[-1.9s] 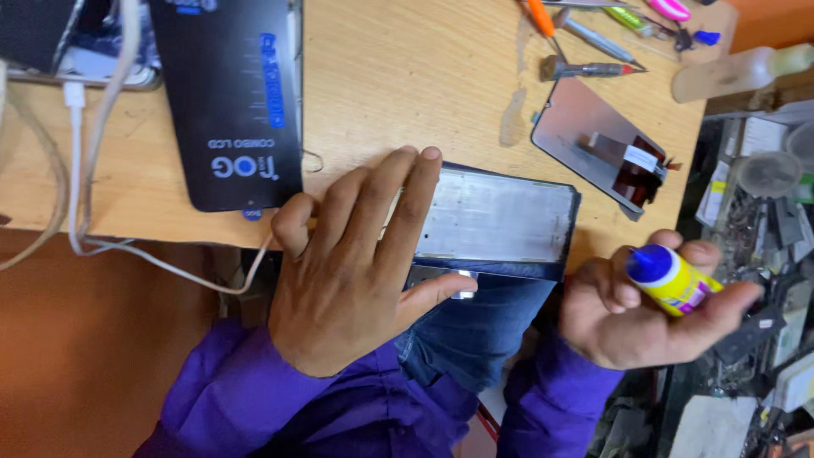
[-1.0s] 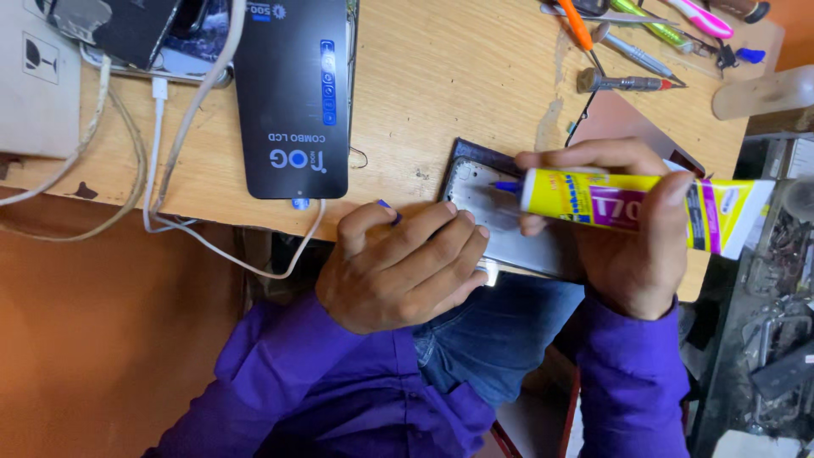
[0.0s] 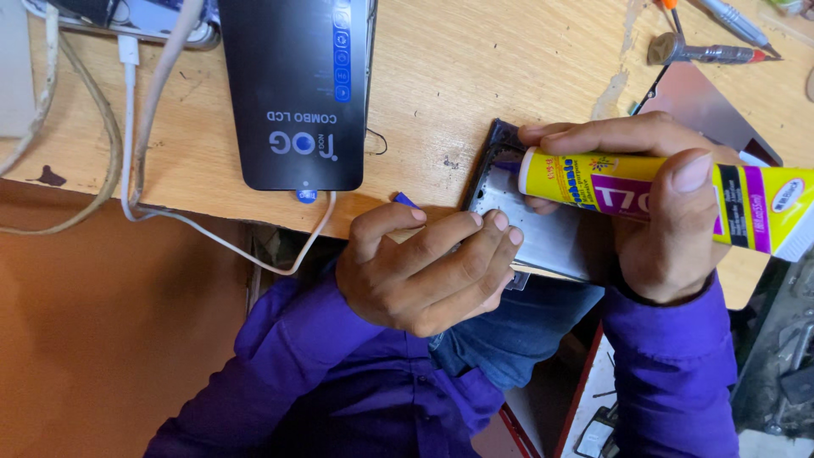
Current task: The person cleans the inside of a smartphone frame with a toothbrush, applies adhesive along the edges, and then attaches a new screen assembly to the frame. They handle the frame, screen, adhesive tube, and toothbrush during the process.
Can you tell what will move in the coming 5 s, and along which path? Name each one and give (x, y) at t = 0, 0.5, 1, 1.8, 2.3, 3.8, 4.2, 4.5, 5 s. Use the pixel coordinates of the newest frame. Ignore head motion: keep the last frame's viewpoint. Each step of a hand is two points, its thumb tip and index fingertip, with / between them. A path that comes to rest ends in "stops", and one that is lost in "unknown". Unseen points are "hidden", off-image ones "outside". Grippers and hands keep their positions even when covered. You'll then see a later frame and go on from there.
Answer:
yellow T7000 adhesive tube: (655, 193) (687, 199) (691, 193) (695, 190) (713, 193) outside outside outside (799, 335)
left hand: (497, 262)/(514, 239) (484, 264)/(508, 246) (481, 266)/(508, 249) (486, 263)/(509, 249) (490, 261)/(518, 248) (497, 264)/(519, 237) (500, 263)/(520, 235) (506, 260)/(519, 239) (511, 264)/(524, 239)
right hand: (706, 164)/(568, 157) (726, 165)/(564, 151) (736, 161)/(564, 145) (746, 152)/(583, 143) (764, 163)/(607, 149) outside/(756, 219) outside/(765, 235) outside/(780, 262) outside/(745, 268)

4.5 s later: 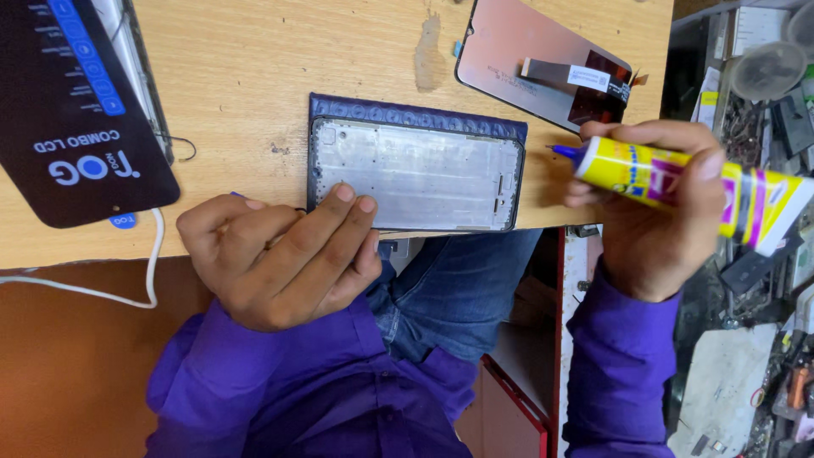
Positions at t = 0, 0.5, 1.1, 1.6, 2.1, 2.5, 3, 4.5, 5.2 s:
yellow T7000 adhesive tube: (687, 186) (651, 221) (654, 217) (656, 223) (631, 259) (616, 278) (607, 305) (486, 242) (436, 236)
silver and black phone frame: (417, 176) (421, 174) (422, 174) (422, 173) (420, 172) (422, 171) (420, 168) (412, 158) (404, 147)
left hand: (368, 224)/(366, 199) (372, 226)/(370, 198) (375, 224)/(370, 196) (374, 223)/(371, 194) (374, 222)/(372, 195) (372, 221)/(373, 196) (373, 225)/(372, 195) (342, 228)/(299, 198) (341, 227)/(303, 195)
right hand: (727, 159)/(634, 154) (673, 198)/(603, 169) (678, 199)/(607, 168) (677, 202)/(606, 170) (635, 226)/(585, 185) (617, 249)/(579, 205) (609, 283)/(570, 231) (500, 235)/(441, 192) (414, 203)/(394, 178)

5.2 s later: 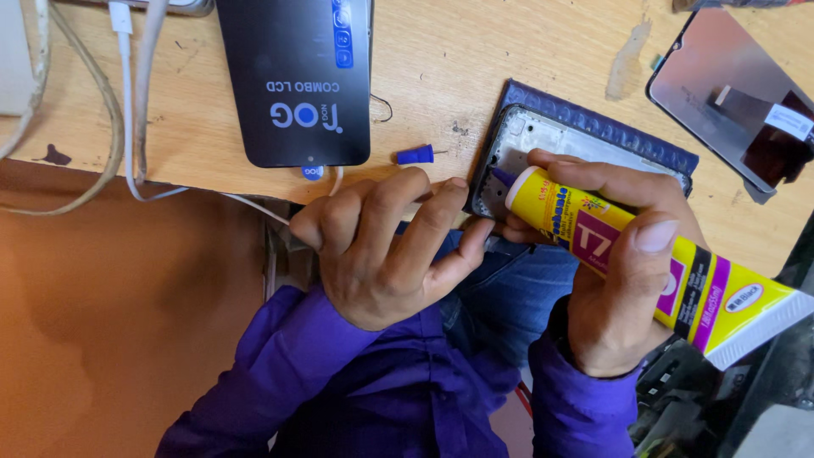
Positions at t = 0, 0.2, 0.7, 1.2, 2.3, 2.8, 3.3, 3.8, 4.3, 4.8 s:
yellow T7000 adhesive tube: (642, 261) (638, 261) (634, 265) (601, 314) (715, 309) (778, 336) (805, 344) outside (714, 181) (672, 173)
silver and black phone frame: (572, 159) (572, 158) (580, 158) (584, 174) (578, 177) (574, 179) (570, 178) (576, 183) (576, 195) (565, 194)
left hand: (472, 224)/(458, 186) (473, 222)/(460, 184) (475, 219)/(464, 189) (478, 216)/(468, 184) (458, 211)/(490, 180) (451, 218)/(507, 182) (452, 220)/(500, 180) (454, 218)/(511, 191) (468, 227)/(508, 205) (465, 218)/(508, 195)
right hand: (666, 228)/(573, 190) (664, 230)/(569, 191) (653, 243)/(565, 199) (600, 278)/(536, 224) (733, 269)/(624, 244) (799, 306)/(680, 268) outside/(720, 280) outside/(802, 262) (782, 167)/(627, 133) (732, 139)/(589, 128)

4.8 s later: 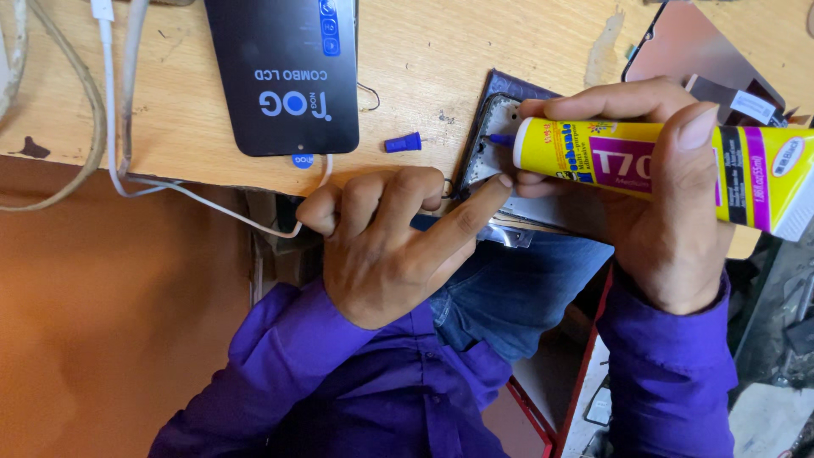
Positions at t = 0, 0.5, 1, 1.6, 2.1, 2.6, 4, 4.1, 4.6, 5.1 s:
yellow T7000 adhesive tube: (655, 163) (651, 155) (655, 164) (734, 349) (730, 353) (754, 369) (745, 365) (744, 364) (743, 363) (778, 394)
small blue pin cap: (402, 142) (402, 142) (402, 142) (402, 142) (651, 383) (735, 413) (734, 407) (736, 409) (744, 414) (723, 393)
silver and black phone frame: (553, 188) (556, 188) (553, 191) (606, 172) stops
left hand: (457, 213)/(499, 189) (457, 213)/(503, 188) (458, 212)/(499, 188) (422, 181)/(424, 148) (671, 385)/(688, 369) (737, 418)/(777, 403) (731, 412)/(776, 395) (732, 412)/(777, 395) (742, 414)/(780, 401) (712, 401)/(769, 388)
right hand: (711, 127)/(575, 122) (711, 128)/(579, 117) (730, 140)/(584, 132) (752, 380)/(731, 338) (754, 387)/(691, 326) (782, 403)/(713, 341) (782, 403)/(709, 338) (780, 401)/(710, 338) (778, 399)/(709, 336) (768, 421)/(719, 348)

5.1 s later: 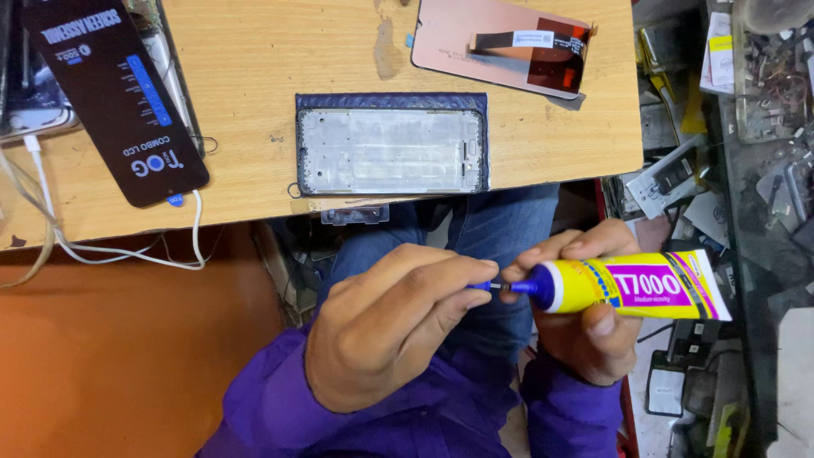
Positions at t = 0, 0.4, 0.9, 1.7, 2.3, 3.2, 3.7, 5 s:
yellow T7000 adhesive tube: (623, 285) (608, 305) (588, 293) (313, 99) (218, 21) stops
small blue pin cap: (480, 286) (484, 302) (488, 318) (258, 189) (216, 101) stops
screen assembly with reflective back and flex cable: (500, 45) (500, 45) (500, 45) (500, 45) (500, 45) (561, 190) (620, 410) (658, 271)
dark red protective film: (558, 59) (558, 59) (558, 59) (558, 59) (558, 59) (628, 222) hidden (579, 324)
left hand: (484, 298)/(483, 265) (504, 341)/(498, 303) (479, 329)/(477, 309) (274, 204)/(238, 189) (259, 151)/(222, 182) (514, 262)/(481, 188) (550, 376)/(588, 352) (555, 296)/(561, 278)
right hand: (606, 312)/(574, 262) (566, 340)/(553, 276) (548, 323)/(531, 268) (501, 290)/(484, 243) (596, 114)/(621, 70) (570, 239)/(684, 120) (631, 396)/(555, 274) (655, 360)/(621, 252)

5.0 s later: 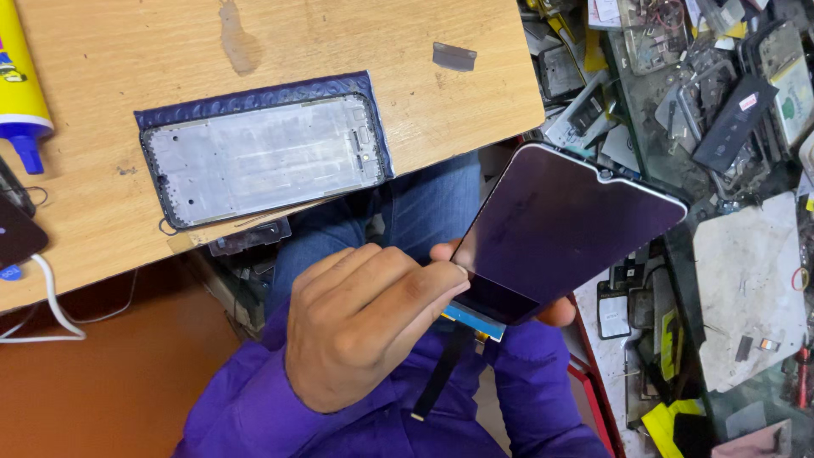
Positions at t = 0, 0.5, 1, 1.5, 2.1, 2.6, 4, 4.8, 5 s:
screen assembly with reflective back and flex cable: (560, 233) (538, 275) (540, 280) (603, 174) (598, 169) (524, 195) (398, 178) (397, 157) (393, 165)
dark red protective film: (501, 300) (481, 318) (476, 321) (454, 349) hidden hidden hidden hidden hidden
left hand: (459, 288)/(455, 272) (446, 301)/(431, 283) (432, 268)/(423, 285) (404, 397)/(380, 392) (282, 310)/(278, 290) (378, 272)/(349, 227) (310, 217)/(257, 145) (286, 220)/(255, 173) (298, 232)/(281, 196)
right hand: (576, 317)/(524, 222) (565, 323)/(480, 229) (555, 355)/(477, 244) (593, 275)/(528, 171) (546, 232)/(561, 186) (501, 247)/(520, 191) (356, 228)/(386, 177) (569, 135)/(591, 138) (499, 73)/(510, 54)

